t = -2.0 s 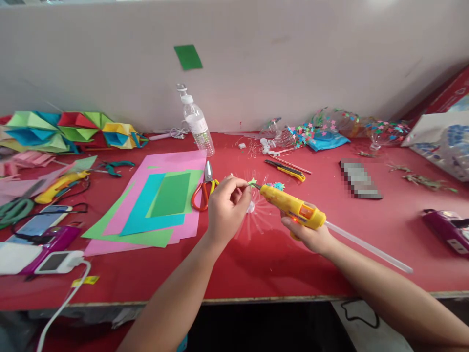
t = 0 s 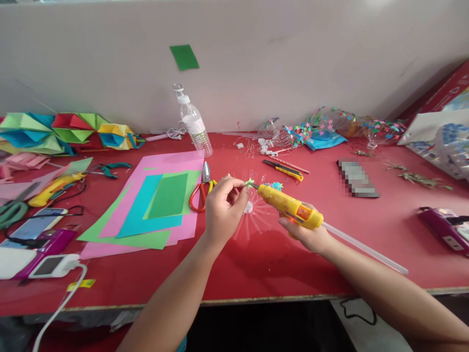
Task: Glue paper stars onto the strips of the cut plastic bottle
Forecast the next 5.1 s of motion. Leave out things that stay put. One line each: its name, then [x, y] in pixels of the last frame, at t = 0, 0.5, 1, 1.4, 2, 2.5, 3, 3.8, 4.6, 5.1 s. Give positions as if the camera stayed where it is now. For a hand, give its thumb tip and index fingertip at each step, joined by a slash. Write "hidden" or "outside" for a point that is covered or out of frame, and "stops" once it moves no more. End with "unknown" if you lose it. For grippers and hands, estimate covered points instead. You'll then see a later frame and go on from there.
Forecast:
yellow hot glue gun: [292, 206] [291, 206] [297, 189] [304, 201] stops
green paper star: [250, 183] [249, 182] [241, 176] [243, 188] [254, 195] [255, 190] [256, 189] [257, 187] [262, 209] [270, 194]
left hand: [246, 187]/[247, 193] [246, 186]/[248, 191] [237, 182]/[238, 186] [238, 191]/[240, 193] [252, 194]/[252, 201] [254, 189]/[252, 196] [234, 195]/[235, 200] [253, 207]/[246, 177] [249, 198]/[252, 194] [249, 196]/[246, 193]
right hand: [277, 218]/[273, 215] [276, 218]/[273, 214] [289, 203]/[292, 198] [316, 209]/[308, 203] [263, 198]/[261, 201] [265, 193]/[260, 193] [262, 190]/[259, 194] [260, 182]/[265, 187] [266, 207]/[269, 210] [273, 191]/[274, 193]

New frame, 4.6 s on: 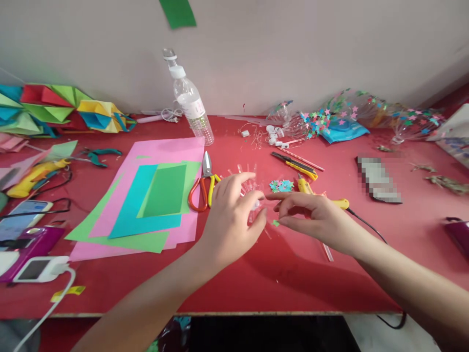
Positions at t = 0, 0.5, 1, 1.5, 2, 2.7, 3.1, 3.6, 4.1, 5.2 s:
green paper star: [276, 223] [289, 208] [273, 210] [270, 218] [271, 220] [269, 215] [269, 209] hidden hidden hidden
clear bottle top cut into radiating strips: [255, 205] [253, 204] [254, 206] [263, 203] [268, 202] [266, 201] [267, 200] [262, 204] [262, 208] [264, 208]
left hand: [260, 206]/[263, 201] [259, 202]/[256, 199] [260, 204]/[263, 200] [263, 214]/[270, 211] [265, 217]/[272, 217] [265, 218]/[274, 216] [265, 211]/[272, 211] [265, 203]/[268, 211] [268, 196]/[263, 203] [264, 200]/[263, 208]
right hand: [280, 220]/[285, 225] [293, 205]/[294, 207] [276, 207]/[276, 208] [279, 217]/[277, 219] [279, 220]/[276, 221] [277, 214]/[275, 215] [278, 213]/[274, 211] [281, 210]/[275, 209] [279, 208]/[273, 202] [278, 212]/[271, 198]

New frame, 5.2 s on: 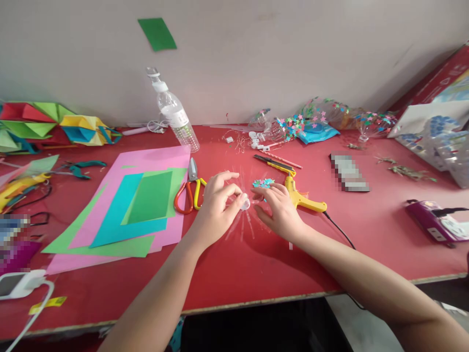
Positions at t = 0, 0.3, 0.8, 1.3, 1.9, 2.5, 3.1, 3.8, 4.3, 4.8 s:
left hand: [242, 194]/[242, 202] [243, 192]/[242, 202] [241, 192]/[240, 201] [238, 191]/[238, 201] [240, 191]/[240, 203] [240, 191]/[239, 202] [237, 189]/[239, 195] [234, 189]/[238, 188] [219, 180]/[219, 191] [227, 188]/[222, 175]
right hand: [258, 205]/[249, 193] [259, 202]/[249, 194] [257, 204]/[252, 198] [257, 204]/[250, 199] [258, 204]/[251, 200] [258, 204]/[250, 200] [258, 203]/[252, 200] [259, 202]/[258, 192] [278, 182]/[275, 184] [268, 195]/[265, 196]

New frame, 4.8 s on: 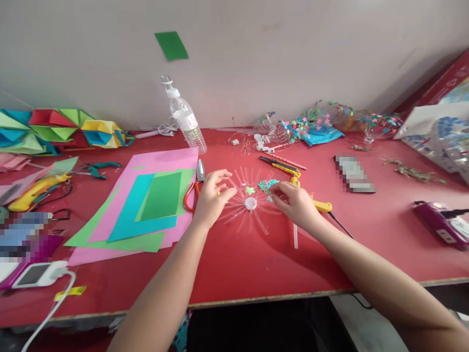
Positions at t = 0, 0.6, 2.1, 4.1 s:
blue paper star: [270, 198] hidden hidden [244, 194]
left hand: [234, 187]/[229, 175] [217, 175]/[215, 170] [222, 185]/[227, 182] [238, 198]/[240, 203]
right hand: [274, 194]/[270, 196] [271, 197]/[268, 196] [281, 192]/[280, 194] [321, 203]/[313, 201]

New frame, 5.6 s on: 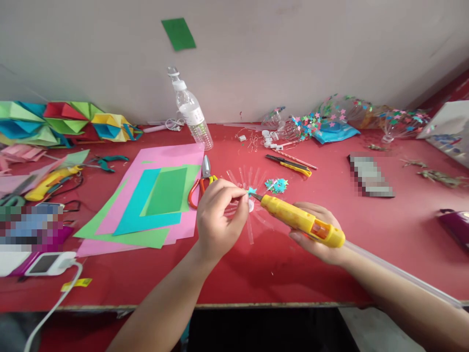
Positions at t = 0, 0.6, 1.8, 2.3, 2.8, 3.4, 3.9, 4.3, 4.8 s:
yellow hot glue gun: [303, 221] [304, 221] [307, 193] [303, 203] stops
green paper star: [244, 193] [244, 193] [244, 193] [244, 193] [244, 193] [244, 193] [244, 193] [246, 201] [251, 179]
blue paper star: [251, 192] [252, 192] [233, 179] [240, 184] [241, 172] [241, 184] [244, 169] [250, 168] [257, 162]
clear bottle top cut into radiating strips: [249, 205] [249, 205] [249, 205] [249, 205] [249, 205] [249, 205] [249, 205] [250, 202] [243, 191]
left hand: [245, 197]/[248, 201] [244, 196]/[248, 200] [225, 179]/[229, 184] [235, 183]/[237, 187] [226, 180]/[232, 178] [239, 187]/[240, 181] [240, 183]/[243, 183] [243, 186]/[239, 186] [239, 180]/[238, 182]
right hand: [287, 231]/[298, 237] [286, 230]/[298, 236] [321, 201]/[312, 194] [255, 187]/[254, 188] [247, 168]/[247, 174] [243, 181]/[249, 183] [247, 167]/[249, 171] [256, 165]/[257, 170] [262, 161]/[264, 166]

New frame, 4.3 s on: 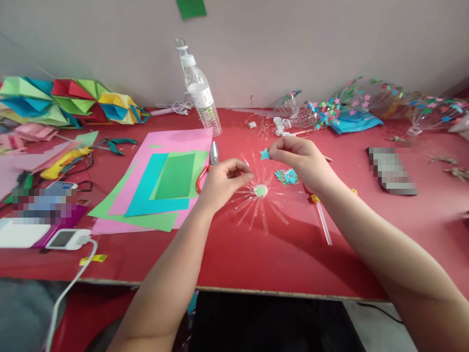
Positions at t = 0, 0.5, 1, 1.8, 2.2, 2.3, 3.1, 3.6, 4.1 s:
green paper star: [260, 190] [268, 166] [267, 177] [256, 164] hidden hidden hidden hidden hidden
blue paper star: [265, 154] [272, 149] [263, 165] [262, 168] [265, 161] [260, 164] [252, 189] [252, 188] [254, 184]
clear bottle top cut into radiating strips: [260, 192] [253, 180] [255, 179] [253, 178] [246, 187] [254, 184] stops
left hand: [255, 175]/[251, 174] [252, 168]/[249, 170] [250, 169]/[247, 170] [241, 168]/[243, 173] [256, 170]/[255, 170] [258, 174]/[256, 174] [250, 187]/[257, 184] stops
right hand: [271, 152]/[271, 157] [279, 147]/[280, 153] [269, 161]/[272, 167] [266, 165]/[267, 169] [269, 158]/[272, 165] [267, 161]/[270, 166] [262, 194]/[261, 198] [263, 191]/[259, 193] [263, 185]/[256, 186]

